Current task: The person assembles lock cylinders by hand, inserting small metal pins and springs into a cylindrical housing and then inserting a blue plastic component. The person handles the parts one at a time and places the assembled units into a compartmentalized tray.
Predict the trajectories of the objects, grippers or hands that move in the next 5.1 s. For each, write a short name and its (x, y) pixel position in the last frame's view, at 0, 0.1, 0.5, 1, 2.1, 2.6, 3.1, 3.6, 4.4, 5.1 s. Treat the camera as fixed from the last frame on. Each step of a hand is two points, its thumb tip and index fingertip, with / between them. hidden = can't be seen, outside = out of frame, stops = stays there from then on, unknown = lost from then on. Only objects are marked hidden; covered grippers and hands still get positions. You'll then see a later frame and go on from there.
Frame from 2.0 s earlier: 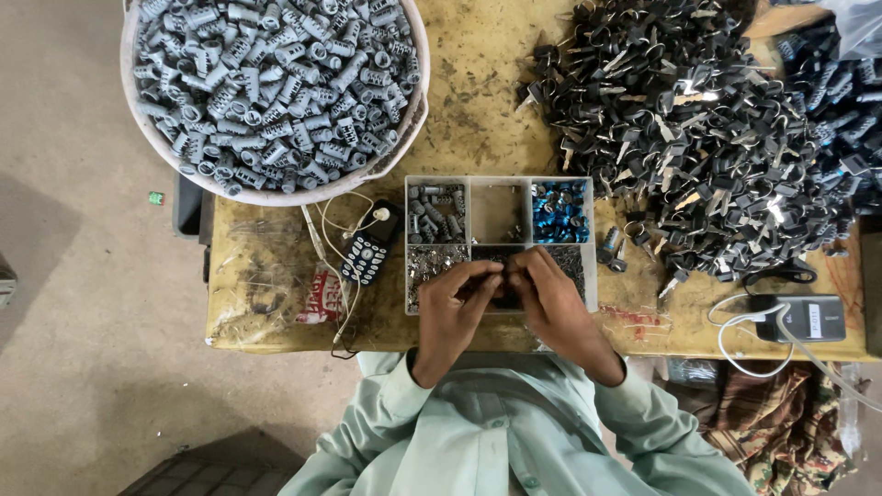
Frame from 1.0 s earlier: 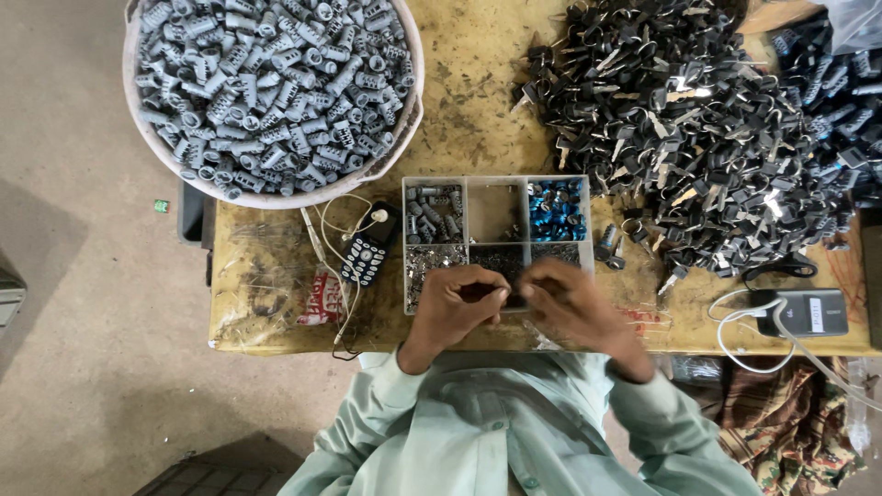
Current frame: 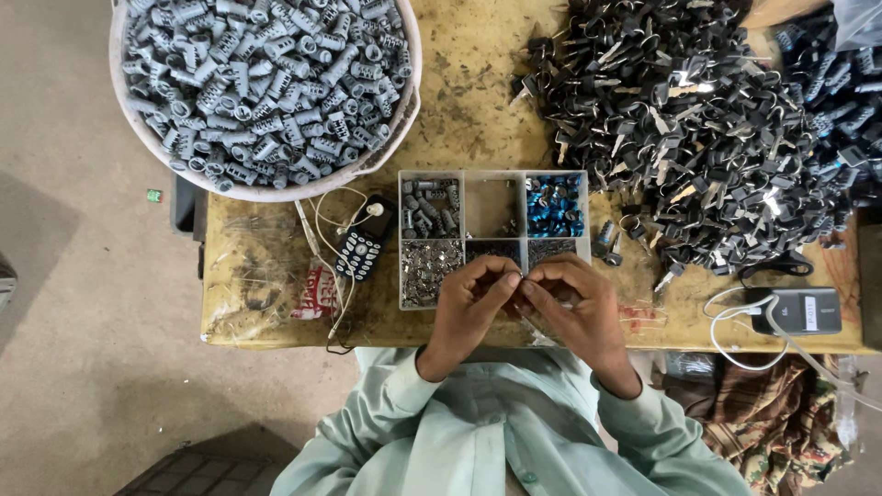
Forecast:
left hand: (514, 275)/(520, 276) (509, 280)/(516, 278) (505, 279)/(506, 276) (504, 287)/(510, 286) (487, 291)/(491, 292) (475, 284)/(480, 278) (505, 284)/(500, 287) (502, 284)/(492, 291) (505, 285)/(509, 277) (507, 300)/(514, 290)
right hand: (530, 288)/(531, 278) (529, 288)/(530, 279) (521, 291)/(517, 286) (518, 291)/(527, 286) (489, 224)/(487, 214) (484, 224)/(470, 206) (531, 281)/(517, 257) (519, 279)/(513, 270) (535, 187)/(538, 181) (536, 273)/(543, 275)

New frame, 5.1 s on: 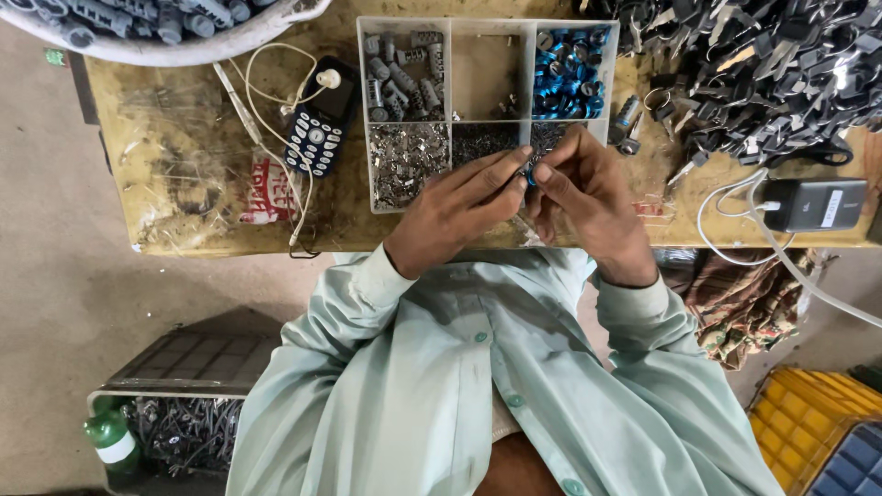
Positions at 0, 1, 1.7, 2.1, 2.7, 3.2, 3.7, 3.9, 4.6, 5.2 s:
grey lock cylinder with black key: (626, 123) (628, 128) (584, 166) (529, 174) hidden hidden hidden hidden hidden hidden
grey slotted lock cylinder: (522, 172) (515, 178) (521, 181) (498, 180) hidden hidden hidden hidden hidden hidden
left hand: (503, 201)/(514, 190) (517, 184)/(531, 155) (522, 191)/(523, 158) (515, 192)/(514, 159) (426, 201)/(432, 171) (426, 183)/(414, 161) (430, 173)/(430, 163) (427, 174)/(427, 166) (506, 179)/(504, 160) (503, 168)/(499, 159)
right hand: (541, 166)/(549, 169) (638, 165)/(642, 139) (552, 166)/(589, 158) (507, 217)/(547, 168) (506, 177)/(511, 158) (519, 167)/(515, 156) (524, 156)/(518, 165) (529, 156)/(521, 164) (523, 166)/(521, 165) (518, 160)/(532, 149)

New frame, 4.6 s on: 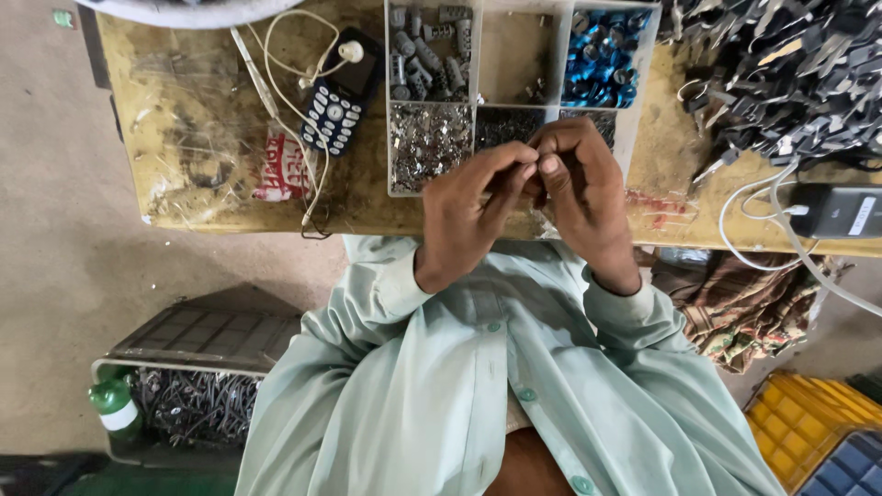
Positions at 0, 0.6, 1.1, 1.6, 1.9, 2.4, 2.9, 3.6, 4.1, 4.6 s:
left hand: (528, 168)/(527, 148) (524, 157)/(521, 147) (513, 176)/(516, 173) (521, 177)/(523, 172) (530, 171)/(536, 173) (525, 184)/(530, 182) (520, 196)/(526, 194) (503, 190)/(512, 195) (490, 199)/(496, 199) (479, 176)/(490, 177)
right hand: (546, 155)/(543, 154) (540, 149)/(557, 138) (567, 172)/(577, 161) (592, 154)/(598, 140) (544, 187)/(553, 174) (540, 202)/(537, 195) (530, 200)/(555, 177) (514, 198)/(518, 182) (404, 77)/(386, 40) (512, 145)/(499, 119)

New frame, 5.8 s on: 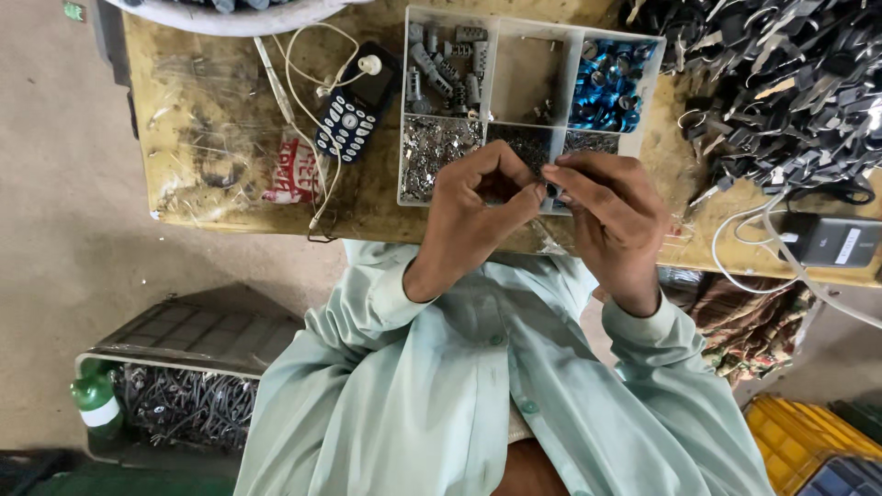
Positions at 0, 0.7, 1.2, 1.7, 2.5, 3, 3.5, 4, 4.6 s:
grey slotted lock cylinder: (550, 190) (548, 194) (559, 204) (555, 200) (549, 193) (541, 187) (533, 180) (534, 178) (551, 201)
black-headed keys on a ring: (695, 127) (695, 127) (695, 127) (695, 127) (695, 127) (695, 127) (693, 134) (654, 166) hidden
left hand: (539, 191)/(528, 192) (540, 196)/(531, 201) (566, 219)/(564, 188) (535, 199)/(542, 194) (528, 229)/(552, 208) (541, 225)/(572, 180) (545, 187)/(555, 167) (547, 187)/(556, 165) (539, 208)/(566, 185)
right hand: (571, 188)/(555, 170) (567, 197)/(552, 175) (572, 204)/(577, 168) (589, 44)/(595, 44) (575, 190)/(564, 180) (565, 213)/(560, 187) (677, 130)/(722, 108) (653, 173)/(662, 139) (587, 220)/(589, 200)

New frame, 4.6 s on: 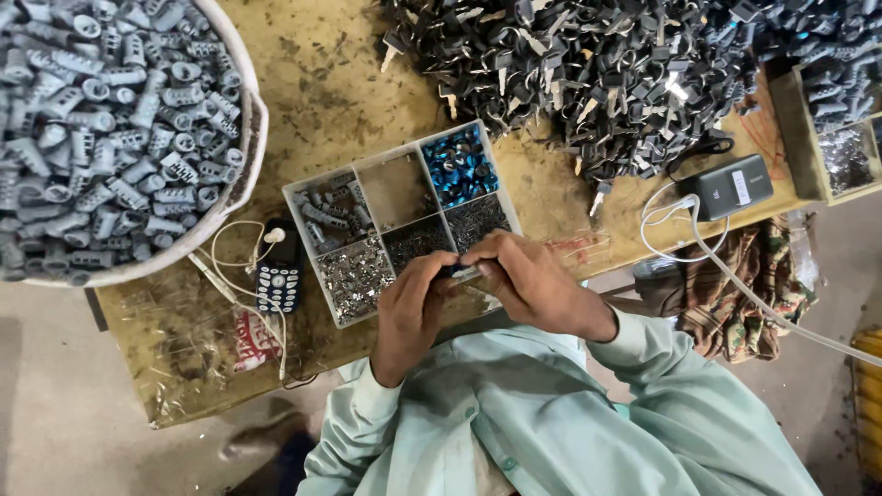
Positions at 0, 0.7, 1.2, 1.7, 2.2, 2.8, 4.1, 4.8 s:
grey slotted lock cylinder: (449, 270) (449, 280) (525, 174) stops
blue cylinder cap: (450, 270) (459, 283) (497, 231) (534, 179) stops
left hand: (443, 280)/(445, 256) (440, 295)/(446, 272) (384, 293)/(372, 283) (370, 297)/(361, 290) (388, 281)/(386, 269) (415, 278)/(415, 263) (432, 266)/(437, 259) (437, 286)/(439, 281)
right hand: (486, 271)/(476, 257) (477, 283)/(448, 254) (539, 204)/(543, 175) (428, 272)/(418, 255) (433, 265)/(425, 254) (428, 268)/(420, 272) (461, 265)/(463, 252) (445, 288)/(456, 265)

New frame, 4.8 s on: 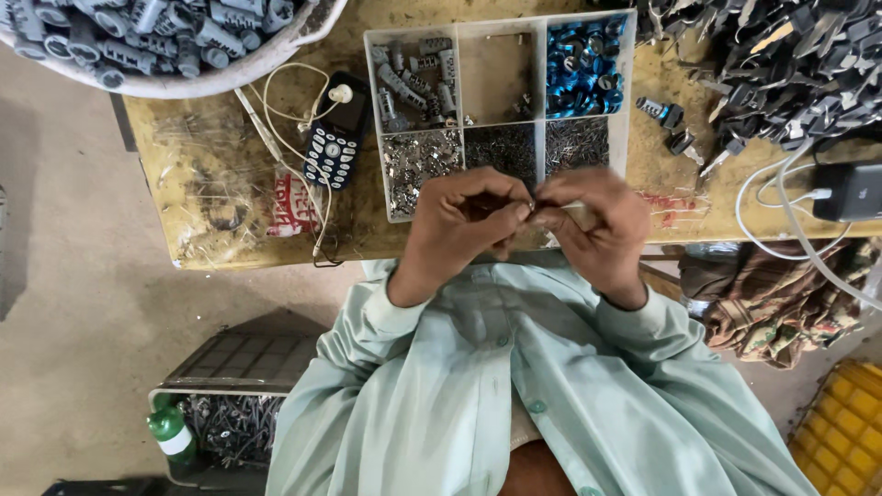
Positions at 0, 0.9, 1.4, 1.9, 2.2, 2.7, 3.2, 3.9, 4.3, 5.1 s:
grey slotted lock cylinder: hidden hidden (501, 156) (537, 185) (529, 186) (517, 180) (494, 206) (518, 172) (540, 185) (524, 182)
blue cylinder cap: hidden hidden hidden hidden hidden hidden (590, 78) (575, 165) (551, 186) (536, 179)
left hand: (525, 210)/(527, 205) (496, 216)/(501, 209) (478, 188)/(486, 184) (524, 193)/(515, 195) (516, 192)/(508, 195) (520, 192)/(522, 168) (529, 206)/(534, 190) (505, 198)/(523, 174) (519, 211)/(531, 196) (527, 188)/(532, 161)
right hand: (532, 215)/(555, 192) (406, 87)/(412, 70) (525, 170)/(521, 144) (556, 186)/(533, 159) (552, 190)/(533, 172) (553, 184)/(545, 158) (585, 83)/(600, 70) (581, 178)/(574, 150) (569, 189)/(570, 176) (669, 150)/(681, 121)

